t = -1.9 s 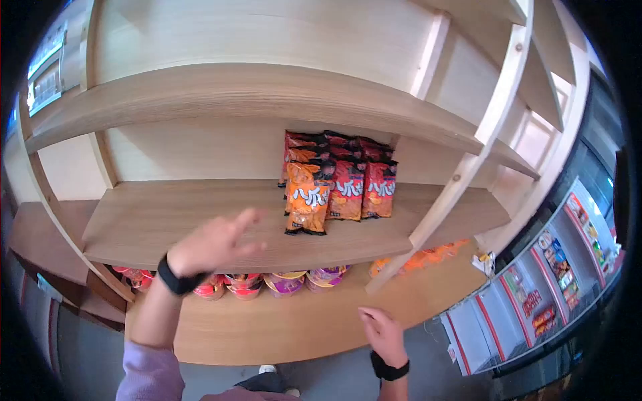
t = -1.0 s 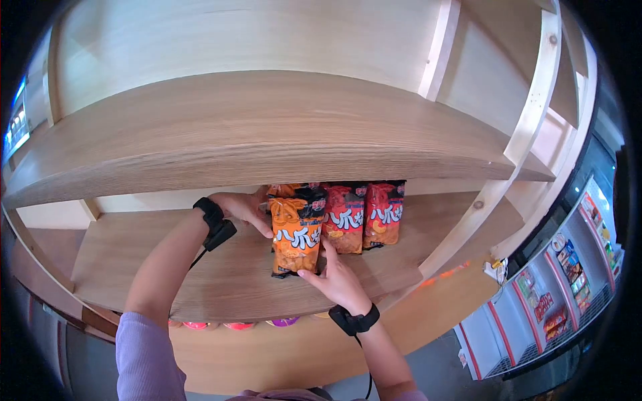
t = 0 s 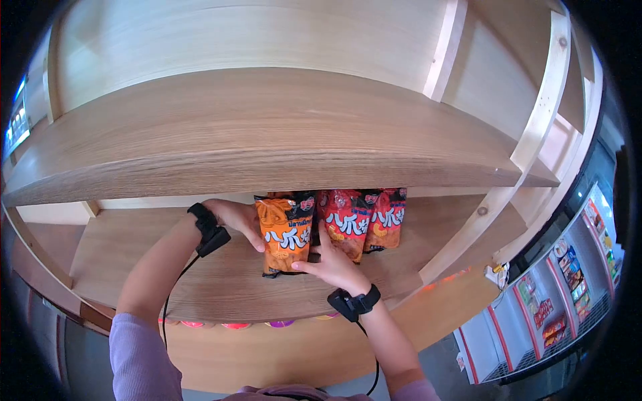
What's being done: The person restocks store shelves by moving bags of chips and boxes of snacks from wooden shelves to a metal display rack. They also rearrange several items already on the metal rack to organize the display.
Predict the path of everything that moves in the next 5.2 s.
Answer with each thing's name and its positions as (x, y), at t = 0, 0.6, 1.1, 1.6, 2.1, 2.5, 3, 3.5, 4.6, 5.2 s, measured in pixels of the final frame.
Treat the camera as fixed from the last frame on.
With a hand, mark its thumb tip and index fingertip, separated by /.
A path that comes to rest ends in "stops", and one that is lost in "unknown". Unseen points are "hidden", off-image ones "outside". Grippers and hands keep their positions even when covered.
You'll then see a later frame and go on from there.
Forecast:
bunch of orange snack bags: (286, 234) (284, 230) (259, 240) (265, 233) (206, 318) outside hidden hidden hidden hidden
left hand: (261, 254)/(286, 228) (282, 245)/(295, 223) (258, 260)/(270, 234) (263, 237)/(267, 210) (216, 365)/(213, 304) outside/(147, 391) unknown
right hand: (293, 264)/(322, 223) (286, 253)/(303, 211) (266, 273)/(265, 231) (265, 245)/(271, 208) (230, 366)/(221, 298) outside/(161, 400) unknown

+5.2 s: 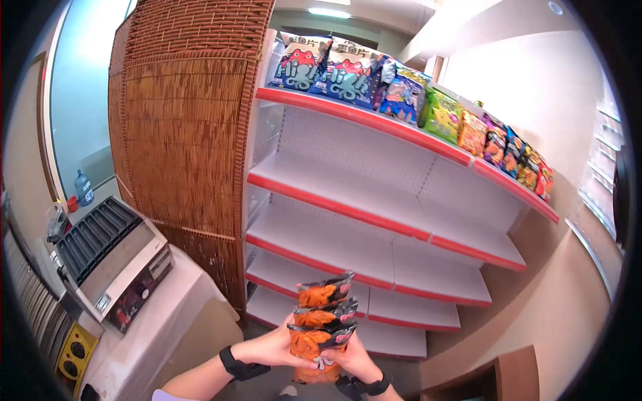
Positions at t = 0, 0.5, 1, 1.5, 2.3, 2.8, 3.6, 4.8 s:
bunch of orange snack bags: (322, 331) (310, 146) (296, 141) (294, 143) (297, 141) (296, 134) hidden hidden
left hand: (312, 364)/(321, 330) (307, 156)/(311, 146) (288, 147)/(292, 144) (286, 140)/(288, 132) (291, 136)/(278, 134) (319, 196)/(322, 175) outside unknown
right hand: (316, 354)/(333, 317) (316, 146)/(318, 144) (298, 134)/(300, 132) (296, 137)/(300, 135) (300, 140)/(317, 134) (338, 195)/(341, 170) unknown

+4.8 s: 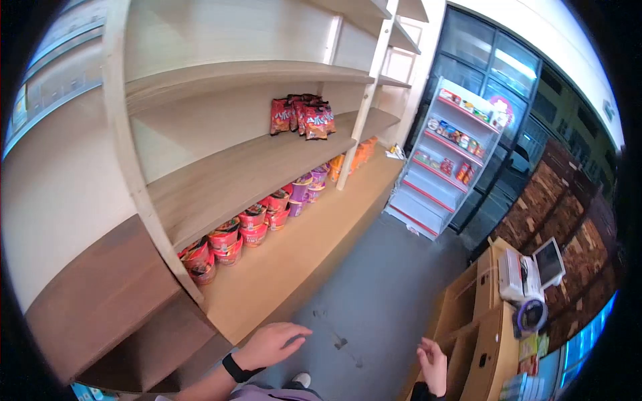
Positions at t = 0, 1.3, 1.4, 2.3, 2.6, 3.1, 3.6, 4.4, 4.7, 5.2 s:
bunch of red snack bags: (315, 120) (315, 120) (315, 120) (315, 126) (318, 126) (317, 115) (316, 121) (351, 154) (368, 213) (428, 371)
red snack bag: (329, 119) (329, 119) (329, 119) (329, 119) (329, 119) (326, 117) (328, 116) (348, 144) (348, 188) (391, 360)
left hand: (303, 342)/(309, 335) (299, 127)/(284, 122) (282, 127)/(267, 119) (324, 121)/(306, 117) (326, 124)/(309, 118) (321, 115)/(308, 110) (319, 119)/(306, 114) (369, 164)/(345, 159) (385, 214)/(359, 221) (436, 346)/(417, 389)
right hand: (420, 350)/(424, 341) (332, 127)/(326, 121) (324, 130)/(319, 124) (318, 131)/(311, 123) (322, 130)/(314, 126) (325, 120)/(330, 112) (323, 120)/(320, 115) (356, 156)/(343, 152) (361, 198)/(343, 200) (410, 352)/(396, 375)

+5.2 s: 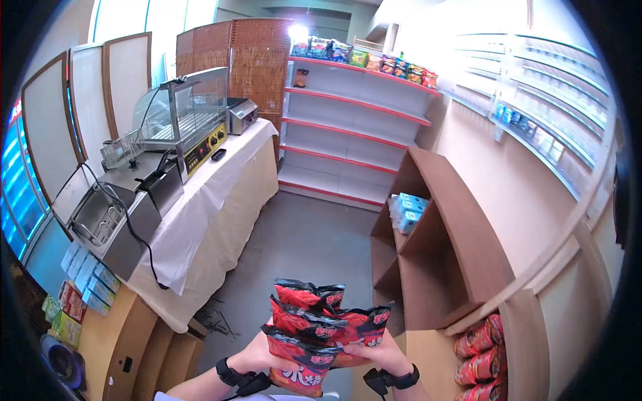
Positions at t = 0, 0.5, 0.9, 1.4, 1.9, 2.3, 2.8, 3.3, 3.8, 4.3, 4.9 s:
bunch of red snack bags: (303, 337) (282, 203) (274, 159) (295, 121) (301, 105) (296, 99) (299, 92) (313, 79) stops
red snack bag: (360, 335) (339, 179) (298, 142) (312, 116) (324, 84) (315, 76) (313, 80) hidden hidden hidden hidden
left hand: (297, 370)/(299, 322) (288, 216)/(284, 199) (277, 164)/(274, 156) (293, 122)/(295, 119) (303, 105)/(301, 104) (298, 100)/(296, 98) (300, 92)/(300, 91) (312, 76)/(311, 74) (315, 80)/(313, 77) (316, 87)/(314, 75) (312, 87)/(313, 76)
right hand: (345, 347)/(345, 324) (336, 184)/(334, 177) (294, 147)/(296, 142) (308, 119)/(310, 119) (324, 84)/(325, 84) (314, 75)/(316, 75) (312, 77)/(315, 79) (317, 76)/(315, 74) (319, 83)/(319, 84) stops

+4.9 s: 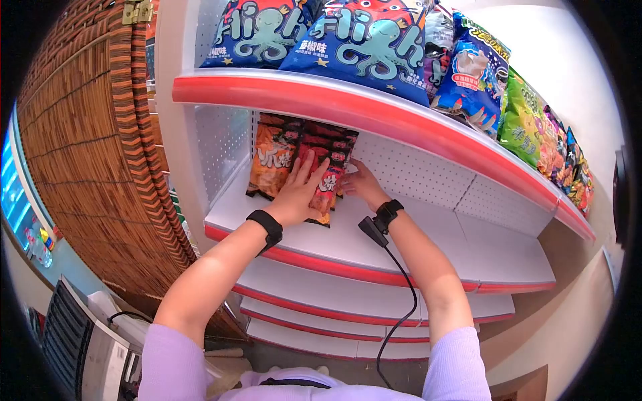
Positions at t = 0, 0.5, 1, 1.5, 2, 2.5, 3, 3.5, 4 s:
left hand: (320, 213)/(327, 161) (313, 211)/(323, 162) (379, 388)/(362, 385) unknown
right hand: (344, 176)/(347, 159) (344, 191)/(351, 168) (419, 260)/(417, 235) (470, 358)/(468, 343) unknown

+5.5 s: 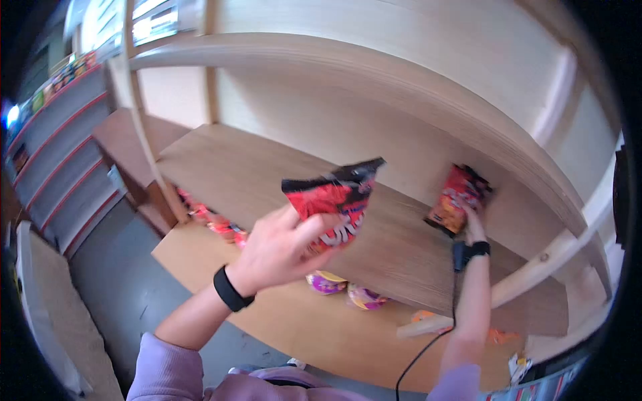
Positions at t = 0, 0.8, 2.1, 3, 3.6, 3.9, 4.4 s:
red snack bag: (331, 209) (71, 307) hidden (19, 166) (24, 142) stops
pair of red snack bags: (457, 200) (282, 280) (33, 196) (37, 164) (32, 140) stops
left hand: (334, 247)/(339, 221) (79, 327)/(68, 308) unknown
right hand: (460, 199)/(463, 194) (290, 292)/(298, 273) (32, 197)/(35, 188) (37, 163)/(39, 158) (32, 139)/(33, 136) (32, 133)/(34, 131) (35, 134)/(36, 134)

